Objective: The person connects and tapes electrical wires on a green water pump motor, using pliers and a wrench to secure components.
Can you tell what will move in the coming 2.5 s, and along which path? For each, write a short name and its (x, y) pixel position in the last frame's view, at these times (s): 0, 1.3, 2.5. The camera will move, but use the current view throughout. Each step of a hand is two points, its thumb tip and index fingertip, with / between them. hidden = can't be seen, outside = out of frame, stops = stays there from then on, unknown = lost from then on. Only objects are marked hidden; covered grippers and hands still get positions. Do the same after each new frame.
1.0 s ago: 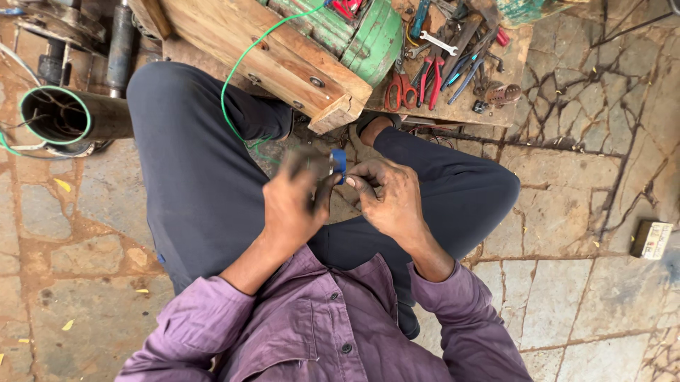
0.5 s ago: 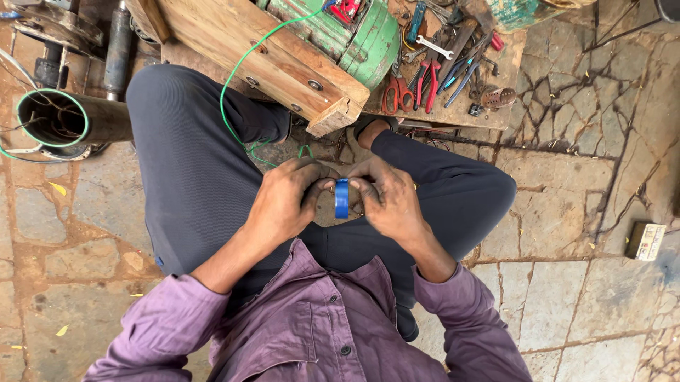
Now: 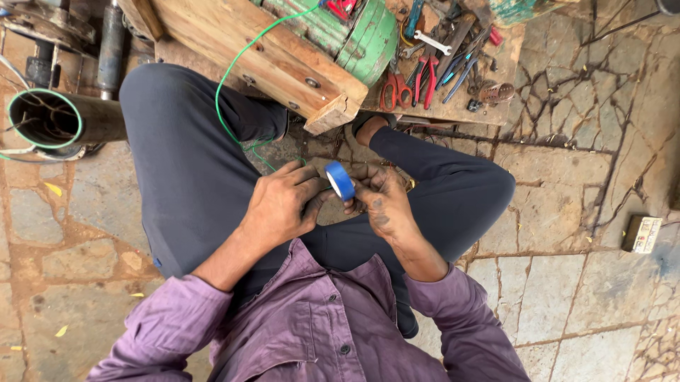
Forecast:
blue electrical tape roll: (340, 181) (336, 181) (325, 185)
left hand: (323, 201)/(325, 186) (316, 202)/(323, 187) (318, 186)/(320, 174)
right hand: (351, 180)/(347, 177) (345, 178)/(341, 177) (339, 189)/(345, 161)

